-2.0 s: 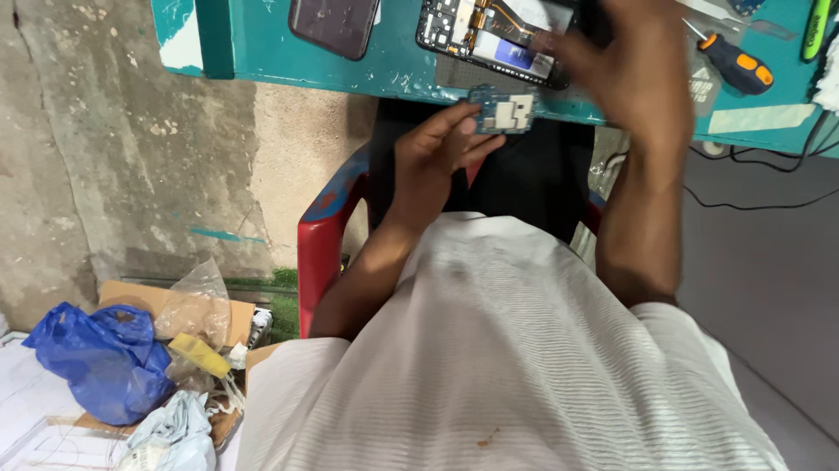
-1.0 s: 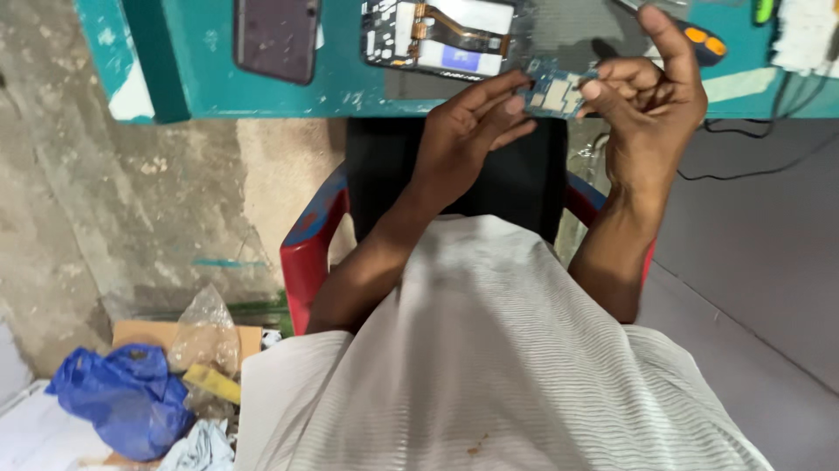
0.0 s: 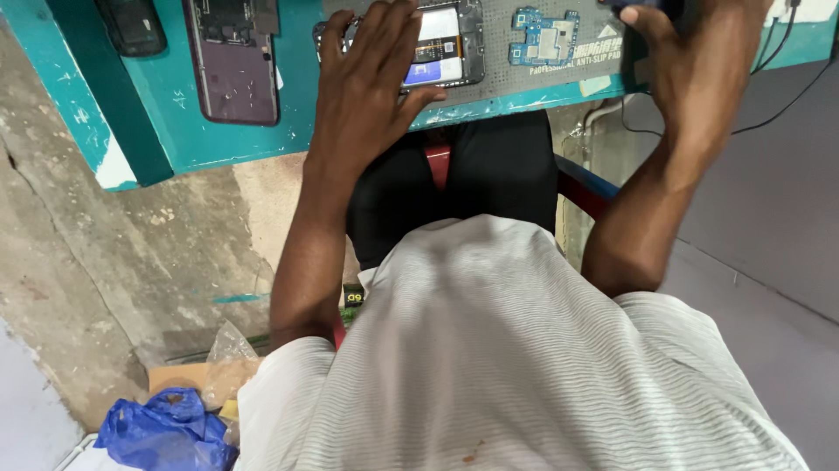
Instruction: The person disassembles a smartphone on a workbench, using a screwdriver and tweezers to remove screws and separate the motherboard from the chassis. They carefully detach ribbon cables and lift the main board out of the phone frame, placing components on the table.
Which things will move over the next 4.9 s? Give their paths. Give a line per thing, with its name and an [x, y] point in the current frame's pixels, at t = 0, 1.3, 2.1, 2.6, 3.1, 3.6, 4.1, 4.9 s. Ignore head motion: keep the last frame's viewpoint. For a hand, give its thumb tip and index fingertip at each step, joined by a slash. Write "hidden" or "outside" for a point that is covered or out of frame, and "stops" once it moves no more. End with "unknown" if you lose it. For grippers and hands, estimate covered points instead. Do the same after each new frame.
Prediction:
black and orange screwdriver: [642, 5] [516, 22] [506, 41] [508, 25] [497, 28] hidden hidden hidden
opened smartphone chassis: [417, 50] [415, 56] [421, 52] [416, 54] [414, 56] [414, 53] [414, 53] [388, 55]
left hand: [445, 95]/[414, 14] [441, 94]/[409, 18] [446, 95]/[412, 12] [443, 94]/[411, 20] [442, 95]/[409, 20] [443, 95]/[410, 24] [443, 92]/[410, 19] [444, 68]/[428, 24]
right hand: [637, 21]/outside [524, 25]/outside [540, 12]/outside [525, 20]/outside [509, 18]/outside [461, 21]/outside [510, 11]/outside [512, 10]/[507, 16]

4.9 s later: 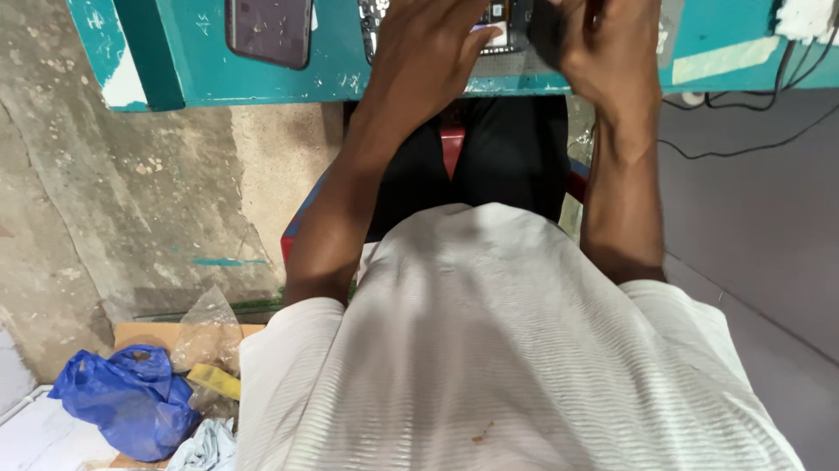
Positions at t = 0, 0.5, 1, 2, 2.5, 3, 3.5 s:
left hand: [498, 42]/outside outside/[505, 18] outside/[505, 2] outside outside/[509, 18] outside [515, 8]/outside

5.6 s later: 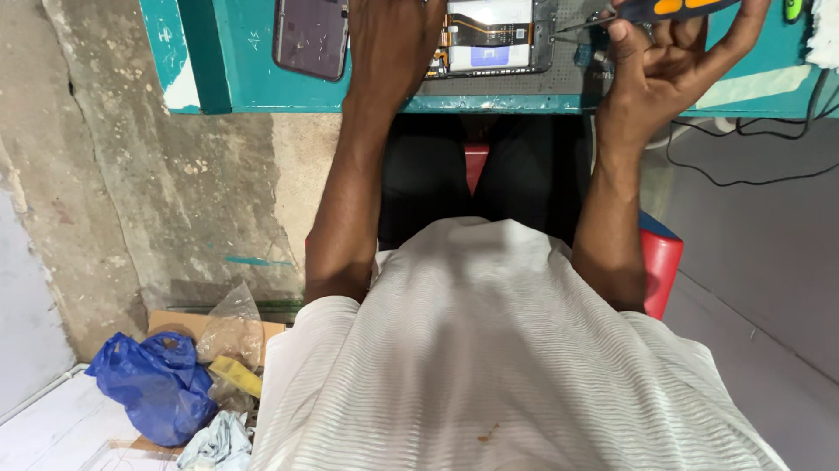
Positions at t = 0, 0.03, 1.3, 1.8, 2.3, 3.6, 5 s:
black and orange screwdriver: [652, 9] [651, 10] [629, 29] [618, 29] hidden hidden [583, 14]
left hand: outside/[422, 1] outside/[423, 1] [534, 73]/[523, 7] [534, 74]/[523, 8] [533, 63]/[527, 12] [560, 33]/[532, 38] [548, 27]/[552, 10]
right hand: [616, 29]/[747, 2] [615, 29]/[745, 3] [600, 41]/[715, 21] [588, 41]/[681, 16] [561, 10]/outside [571, 26]/[592, 5] [579, 24]/[596, 14]

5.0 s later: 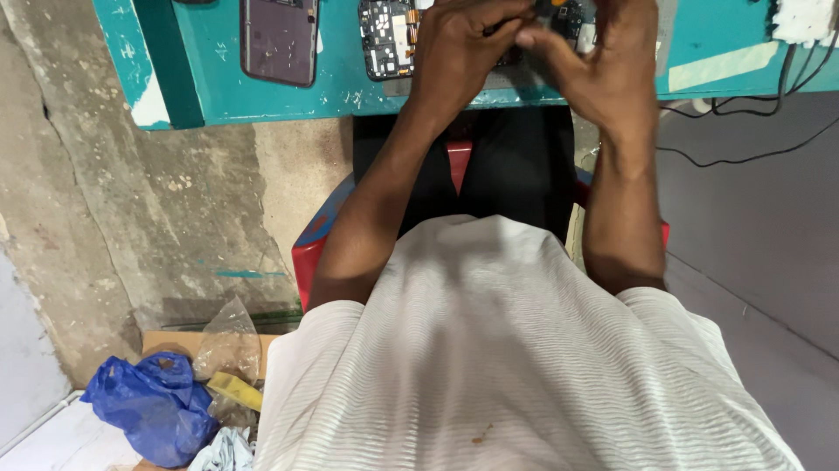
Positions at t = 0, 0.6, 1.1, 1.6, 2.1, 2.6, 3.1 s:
black and orange screwdriver: [557, 4] [554, 3] [552, 2] [546, 70] [564, 17] outside outside
opened smartphone chassis: [442, 35] [441, 35] [441, 37] [443, 104] [439, 55] outside [440, 22]
left hand: [524, 19]/[527, 1] [510, 26]/[521, 1] [505, 36]/[515, 25] [512, 107]/[516, 92] [520, 64]/[515, 48] outside outside
right hand: [554, 14]/[570, 3] [552, 15]/outside [554, 23]/outside [530, 84]/[573, 28] [531, 58]/outside outside [585, 3]/outside

